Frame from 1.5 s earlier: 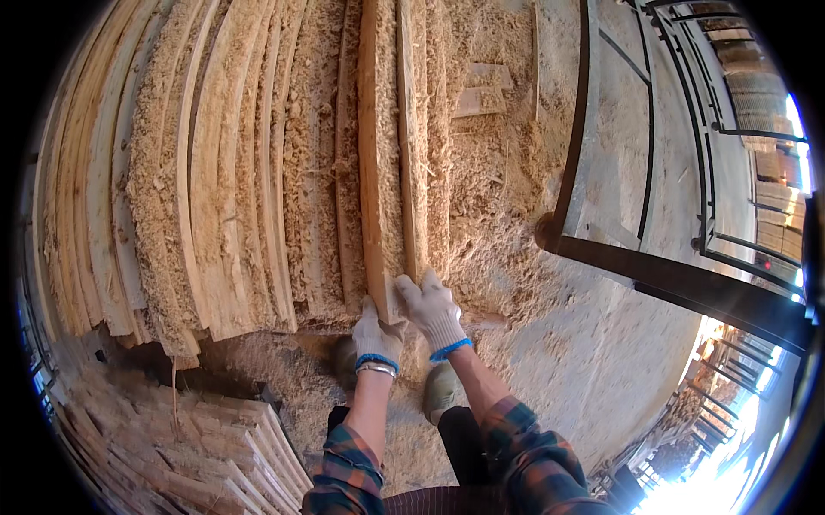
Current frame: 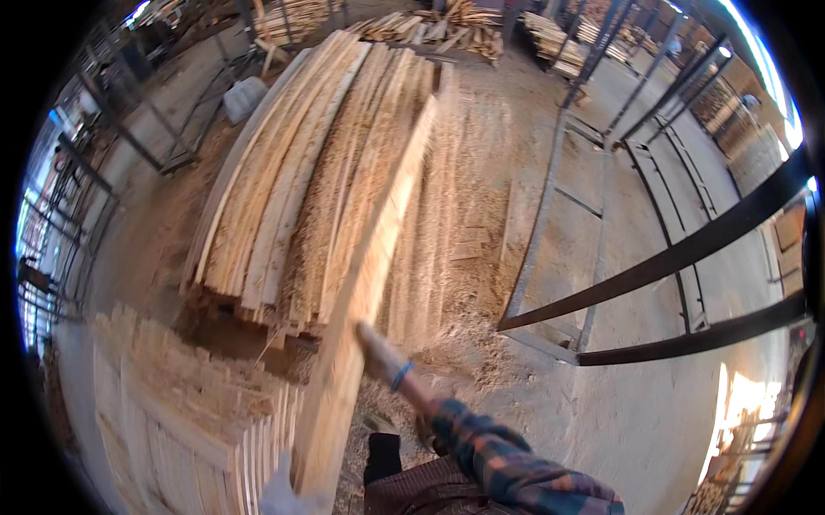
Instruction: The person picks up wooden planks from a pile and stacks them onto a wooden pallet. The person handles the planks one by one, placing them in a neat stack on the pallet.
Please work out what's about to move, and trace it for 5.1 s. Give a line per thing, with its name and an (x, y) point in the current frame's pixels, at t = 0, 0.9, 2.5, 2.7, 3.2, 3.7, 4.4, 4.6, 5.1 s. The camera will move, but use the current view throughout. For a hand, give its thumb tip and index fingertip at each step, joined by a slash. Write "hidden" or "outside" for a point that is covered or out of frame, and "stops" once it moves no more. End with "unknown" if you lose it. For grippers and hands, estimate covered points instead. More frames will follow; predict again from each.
bundle of long wooden planks: (370, 270) outside outside outside outside outside outside outside outside
left hand: (324, 472)/(286, 431) outside unknown
right hand: (361, 332)/(352, 332) (416, 464)/(399, 456) outside outside outside outside outside outside outside/(220, 509)

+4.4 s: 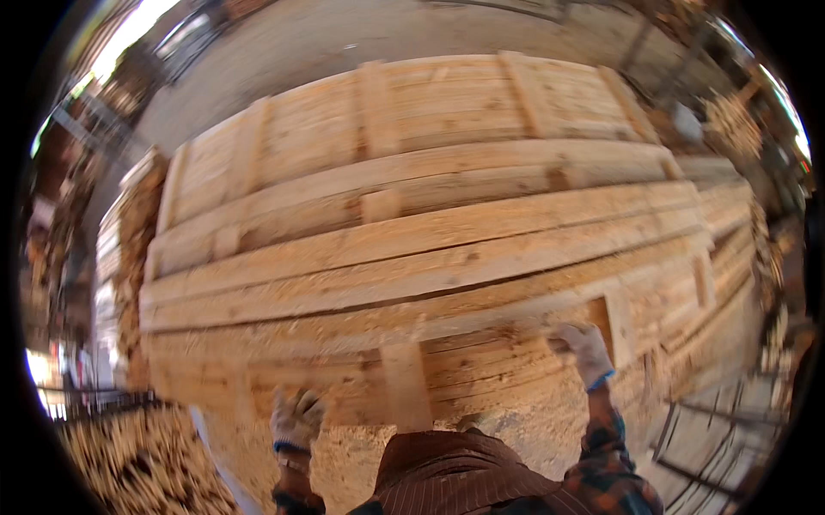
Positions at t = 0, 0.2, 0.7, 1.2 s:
bundle of long wooden planks: (425, 274) (378, 286) (343, 287) (349, 262)
left hand: (278, 389)/(296, 384) (271, 353)/(288, 357) (292, 338)/(304, 344) (294, 315)/(305, 322)
right hand: (564, 326)/(553, 331) (581, 284)/(573, 288) (586, 289)/(590, 278) (585, 254)/(584, 256)

